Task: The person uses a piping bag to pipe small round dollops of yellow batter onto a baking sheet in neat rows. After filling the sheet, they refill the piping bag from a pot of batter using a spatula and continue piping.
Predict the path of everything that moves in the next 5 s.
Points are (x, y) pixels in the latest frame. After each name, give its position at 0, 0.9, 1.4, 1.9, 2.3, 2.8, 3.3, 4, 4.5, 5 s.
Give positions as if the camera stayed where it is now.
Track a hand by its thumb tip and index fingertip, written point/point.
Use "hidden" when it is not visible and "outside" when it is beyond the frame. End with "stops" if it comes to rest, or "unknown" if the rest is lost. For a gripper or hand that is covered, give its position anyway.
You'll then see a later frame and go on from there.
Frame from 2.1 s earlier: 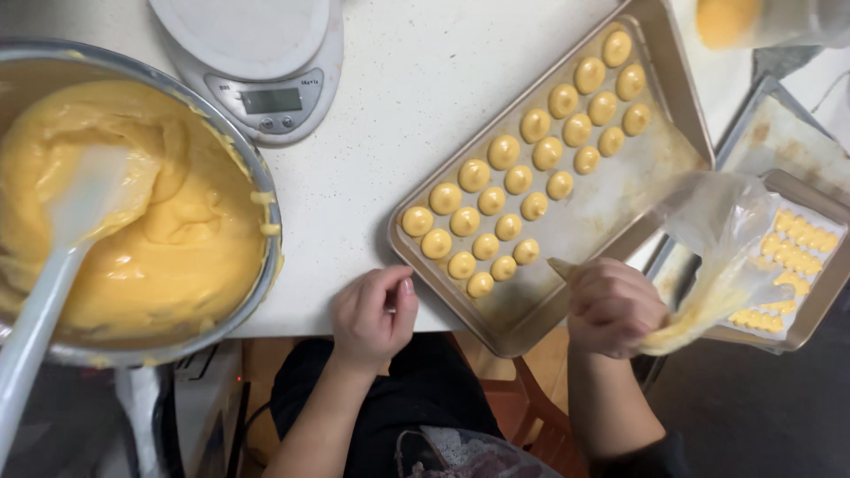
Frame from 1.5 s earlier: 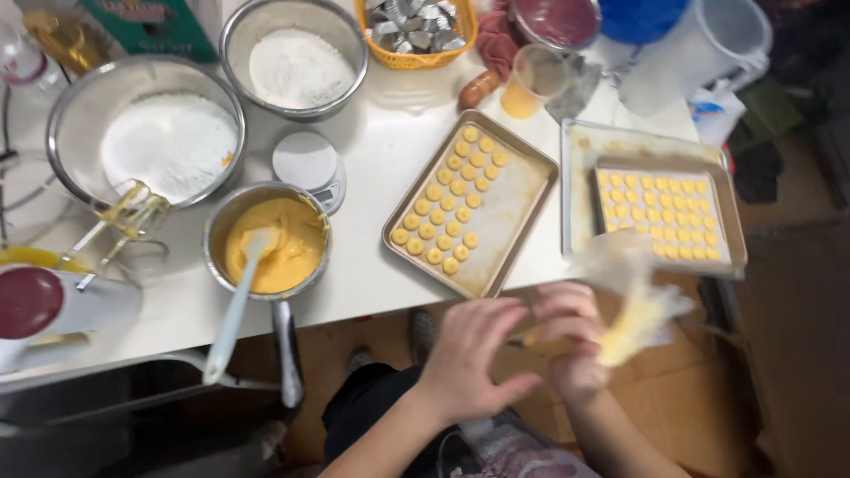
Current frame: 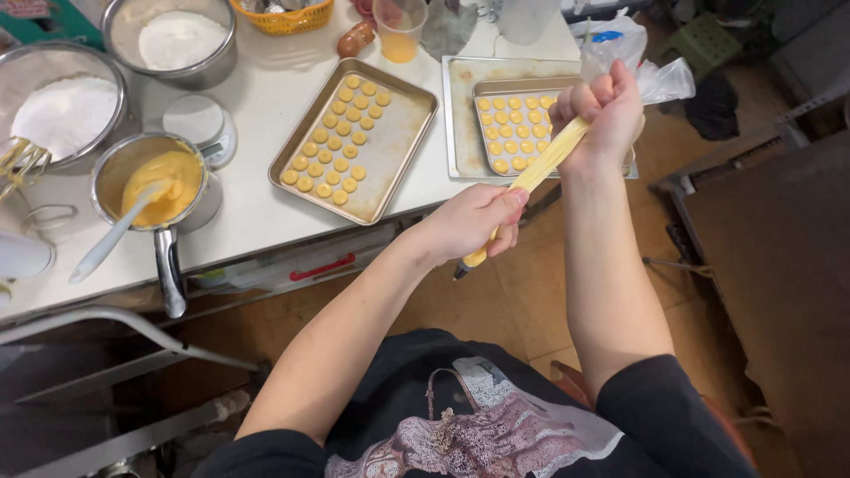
clear plastic piping bag: (547, 159) (545, 111) (477, 55) (527, 57) (481, 133) (445, 170) (436, 162) stops
left hand: (523, 191)/(506, 224) (493, 171)/(479, 204) (500, 120)/(498, 127) (461, 106)/(471, 101) (459, 144)/(456, 136) (359, 248)/(358, 242) (302, 223)/(294, 215) stops
right hand: (627, 53)/(612, 99) (618, 49)/(565, 66) (456, 133)/(441, 109) (430, 123)/(419, 93) (421, 133)/(421, 122) (413, 163)/(419, 169) (401, 165)/(402, 168) (400, 156)/(407, 167) stops

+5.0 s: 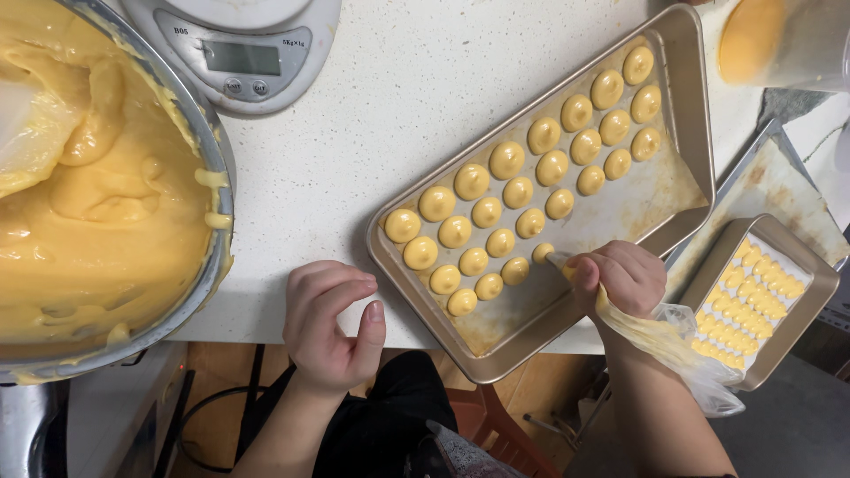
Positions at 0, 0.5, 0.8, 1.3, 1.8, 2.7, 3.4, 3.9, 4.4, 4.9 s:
clear plastic piping bag: (647, 333) (646, 333) (646, 334) (680, 324) (647, 335) (700, 361) (665, 318) (660, 314) stops
left hand: (376, 296)/(371, 282) (376, 298)/(370, 284) (374, 298)/(369, 283) (365, 298)/(359, 283) (366, 301)/(360, 286) (367, 294)/(362, 281) (359, 303)/(355, 288) (359, 309)/(354, 296) stops
right hand: (582, 250)/(576, 263) (581, 249)/(577, 264) (581, 251)/(579, 266) (609, 254)/(620, 260) (566, 258)/(580, 268) (639, 285)/(647, 298) (588, 237)/(601, 246) (588, 232)/(604, 249) (593, 227)/(610, 254) (598, 230)/(615, 257)

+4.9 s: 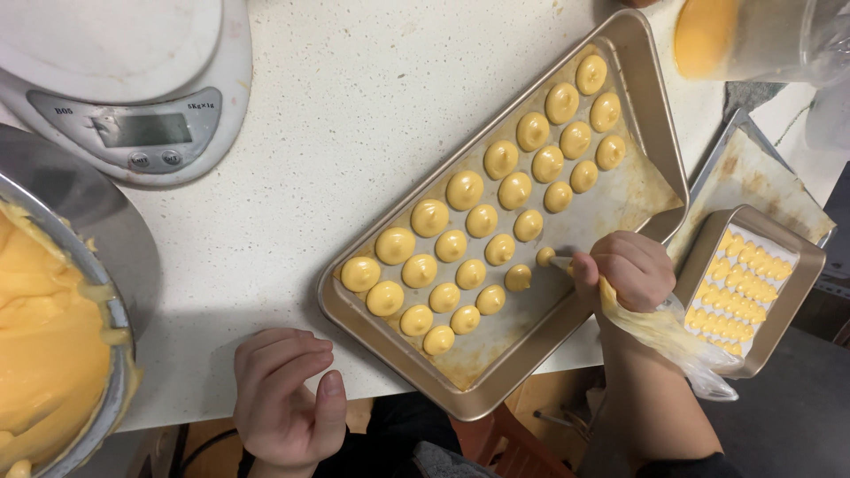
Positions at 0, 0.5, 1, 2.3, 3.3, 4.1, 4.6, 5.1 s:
clear plastic piping bag: (645, 325) (644, 330) (643, 337) outside (670, 464) (639, 464) (632, 419) (580, 351)
left hand: (335, 365)/(326, 354) (334, 363)/(327, 351) (332, 361)/(325, 349) outside outside (693, 462)/outside (654, 384)/(639, 421) (601, 322)/(597, 365)
right hand: (574, 242)/(595, 268) (559, 251)/(579, 261) (555, 262)/(584, 264) outside outside (630, 459)/(623, 463) (648, 466)/(637, 433) (604, 388)/(589, 392)

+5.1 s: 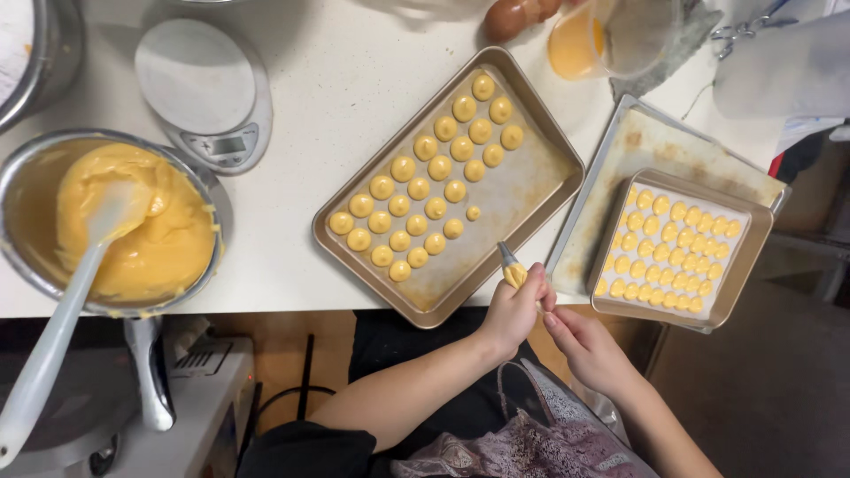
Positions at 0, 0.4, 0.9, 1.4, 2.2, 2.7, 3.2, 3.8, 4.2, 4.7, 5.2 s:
clear plastic piping bag: (529, 292) (527, 284) (539, 279) (543, 271) (543, 272) (545, 273) (546, 273) (548, 274) (562, 293) (560, 323) (573, 333)
left hand: (538, 267)/(536, 299) (527, 254)/(529, 281) (533, 246)/(535, 270) (530, 240)/(536, 262) (527, 243)/(531, 261) (528, 243)/(531, 261) (526, 242)/(527, 258) (528, 240)/(524, 259) (547, 239)/(554, 266) (551, 291)/(569, 298) (578, 323)/(577, 319)
right hand: (550, 321)/(545, 329) (548, 305)/(556, 327) (560, 293)/(577, 314) (562, 280)/(578, 302) (565, 279)/(582, 300) (569, 281)/(583, 299) (569, 280)/(582, 298) (569, 281)/(581, 302) (596, 321)/(607, 343) (572, 353)/(556, 353) (568, 339)/(552, 329)

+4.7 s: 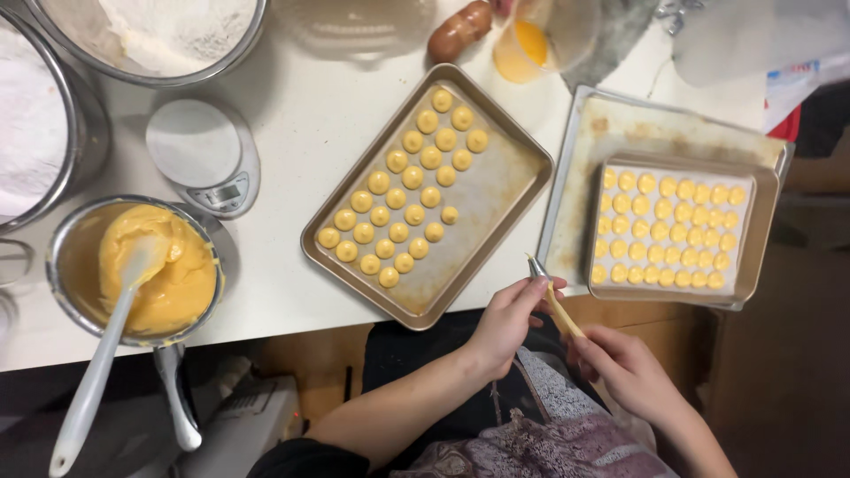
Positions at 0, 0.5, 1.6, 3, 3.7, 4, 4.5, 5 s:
clear plastic piping bag: (560, 313) (576, 322) (478, 364) (376, 400) outside (626, 443) (822, 432) outside
left hand: (539, 281)/(562, 287) (576, 311)/(577, 307) (467, 376)/(485, 353) outside/(280, 448) outside/(514, 472) (613, 460)/(624, 448) (772, 380)/(784, 405) outside
right hand: (580, 343)/(567, 346) (574, 329)/(557, 322) (485, 367)/(469, 370) (374, 405)/(355, 351) outside/(490, 445) (624, 428)/(609, 407) outside outside

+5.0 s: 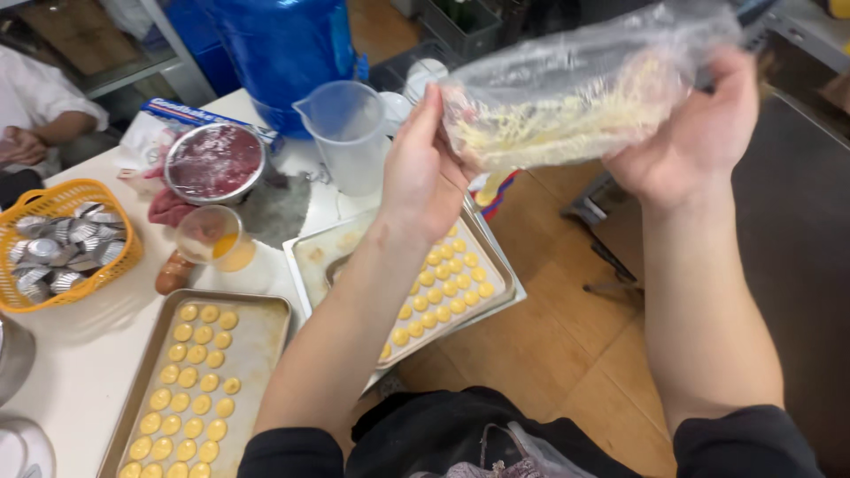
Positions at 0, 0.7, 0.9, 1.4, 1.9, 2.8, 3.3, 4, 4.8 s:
clear plastic piping bag: (578, 100) (348, 48) (349, 113) (343, 132) (342, 131) (341, 148) (336, 158) (336, 155) (356, 92)
clear plastic measuring pitcher: (349, 137) (349, 137) (349, 137) (349, 137) (349, 137) (349, 137) (349, 137) (349, 137) (353, 113)
left hand: (430, 86)/(457, 91) (271, 57)/(288, 63) (295, 131)/(310, 135) (289, 133)/(300, 144) (308, 112)/(295, 114) (290, 106)/(294, 113) (284, 117)/(289, 119) (277, 126)/(284, 137) (202, 473)/(215, 462)
right hand: (699, 45)/(638, 38) outside (353, 54)/(333, 68) (357, 95)/(345, 102) (345, 85)/(333, 90) (336, 104)/(330, 112) (336, 119)/(326, 124) (380, 90)/(357, 130) (388, 127)/(394, 127)

